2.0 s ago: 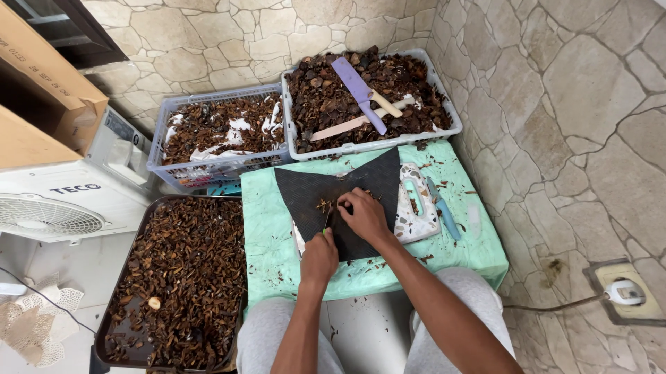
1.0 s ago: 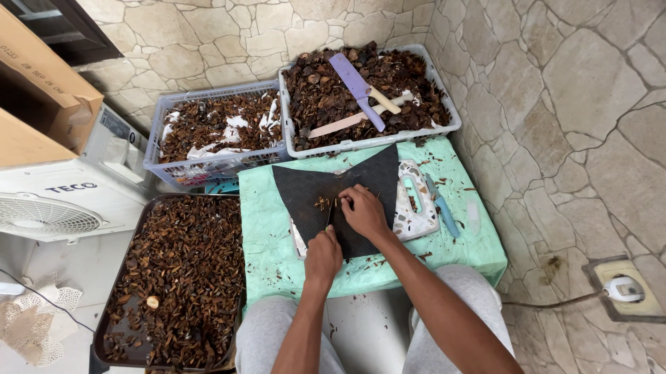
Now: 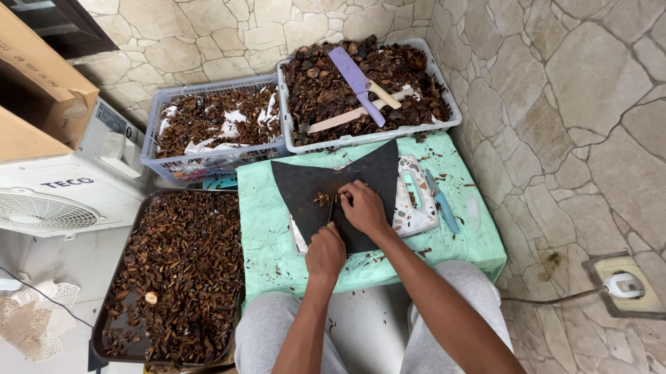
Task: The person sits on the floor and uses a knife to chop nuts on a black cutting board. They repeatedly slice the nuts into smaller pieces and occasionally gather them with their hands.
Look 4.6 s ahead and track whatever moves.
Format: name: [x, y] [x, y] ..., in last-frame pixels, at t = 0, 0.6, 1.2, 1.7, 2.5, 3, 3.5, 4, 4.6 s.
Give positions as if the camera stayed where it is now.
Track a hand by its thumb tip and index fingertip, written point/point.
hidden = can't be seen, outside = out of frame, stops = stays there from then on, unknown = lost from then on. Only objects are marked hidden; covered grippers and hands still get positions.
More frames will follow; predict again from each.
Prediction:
green-handled knife: [332, 215] [332, 216] [330, 222] [318, 212] [311, 195] [312, 193] [310, 195] [308, 196] [318, 197]
left hand: [333, 226]/[330, 240] [333, 225]/[325, 236] [331, 232]/[325, 245] [323, 220]/[323, 235] [308, 201]/[320, 220] [310, 200]/[321, 219] [308, 202]/[322, 221] [305, 202]/[317, 221] [315, 202]/[321, 221]
right hand: [344, 196]/[340, 194] [345, 199]/[341, 197] [343, 199]/[339, 196] [339, 200]/[332, 196] [350, 191]/[354, 192] [340, 186]/[333, 176] [349, 197]/[352, 193] [327, 203]/[326, 197] [342, 194]/[342, 195]

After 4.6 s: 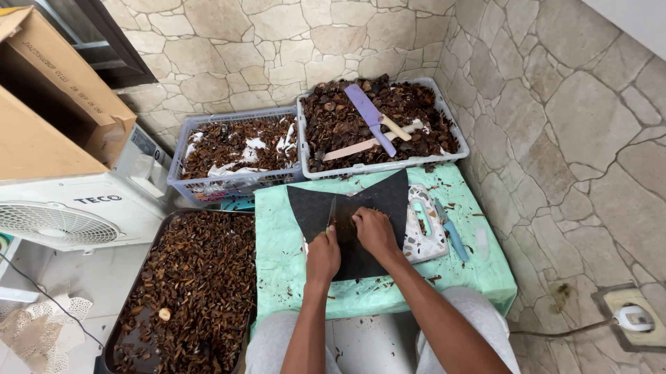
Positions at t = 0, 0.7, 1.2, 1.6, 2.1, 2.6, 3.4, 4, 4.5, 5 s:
green-handled knife: [332, 220] [333, 225] [335, 226] [333, 227] [335, 227] [338, 230] stops
left hand: [329, 225]/[334, 244] [333, 230]/[334, 247] [335, 232]/[335, 248] [333, 233]/[335, 249] [334, 233]/[335, 250] [338, 237]/[338, 251] [344, 240]/[341, 255] stops

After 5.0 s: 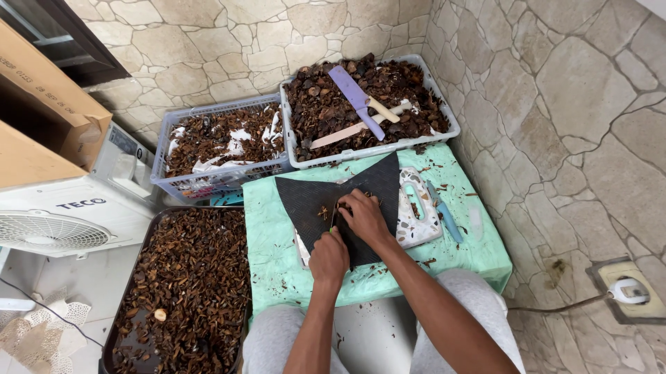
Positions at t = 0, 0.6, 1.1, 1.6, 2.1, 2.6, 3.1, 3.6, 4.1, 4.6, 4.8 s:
green-handled knife: [333, 223] [333, 224] [332, 225] [332, 220] [357, 209] [359, 215] [353, 224] stops
left hand: [335, 230]/[333, 246] [336, 232]/[333, 247] [335, 233]/[331, 247] [338, 227]/[335, 237] [357, 228]/[359, 224] [340, 222]/[335, 209] [341, 222]/[334, 206] [342, 223]/[334, 206] stops
right hand: [341, 209]/[340, 202] [341, 208]/[339, 202] [346, 205]/[342, 200] [343, 199]/[340, 199] [358, 213]/[358, 229] [358, 226]/[359, 223] [357, 231]/[361, 231] [352, 233]/[359, 232] stops

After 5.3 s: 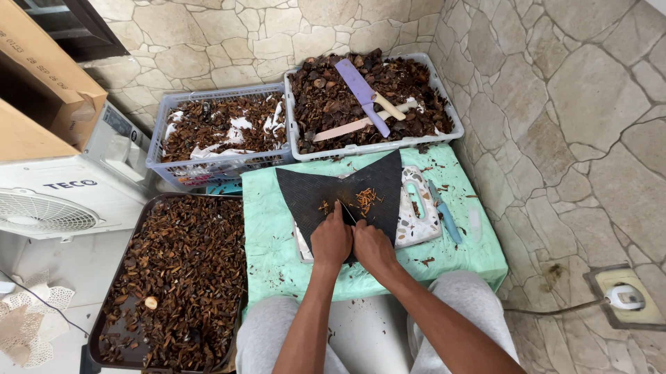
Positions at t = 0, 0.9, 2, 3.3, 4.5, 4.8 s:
green-handled knife: [354, 220] [351, 219] [357, 220] [354, 216] [372, 213] [371, 211]
left hand: [349, 226]/[337, 202] [340, 232]/[336, 206] [346, 227]/[335, 201] [345, 226]/[338, 202] [317, 213]/[312, 211] [328, 212]/[319, 207]
right hand: [352, 230]/[362, 231] [353, 235]/[358, 217] [358, 227]/[366, 241] [348, 223]/[358, 233] [369, 221]/[380, 227] [369, 218]/[379, 225]

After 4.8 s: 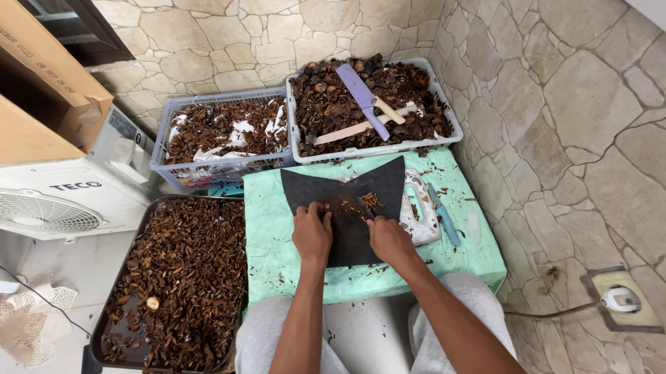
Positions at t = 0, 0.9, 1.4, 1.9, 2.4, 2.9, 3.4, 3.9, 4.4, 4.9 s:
green-handled knife: [370, 215] [373, 210] [371, 211] [423, 191] [417, 195] [416, 206] stops
small pile of chopped brown nut pieces: [347, 206] [356, 208] [359, 206] [365, 207] [363, 207] [356, 209] [346, 212] [353, 214] [338, 212] [340, 215]
left hand: [328, 215]/[319, 211] [338, 212]/[337, 210] [341, 214]/[342, 211] [342, 215]/[343, 206] [345, 215]/[345, 207] [341, 219]/[346, 206] [331, 213]/[335, 203] [335, 218]/[339, 213] [326, 217]/[330, 209] [325, 215]/[328, 213]
right hand: [368, 222]/[378, 229] [373, 213]/[378, 228] [371, 215]/[376, 229] [419, 213]/[431, 195] [410, 211]/[420, 202] [365, 213]/[357, 203] [356, 218]/[344, 212] [366, 218]/[364, 208] [342, 214]/[342, 207] [347, 213]/[347, 211]

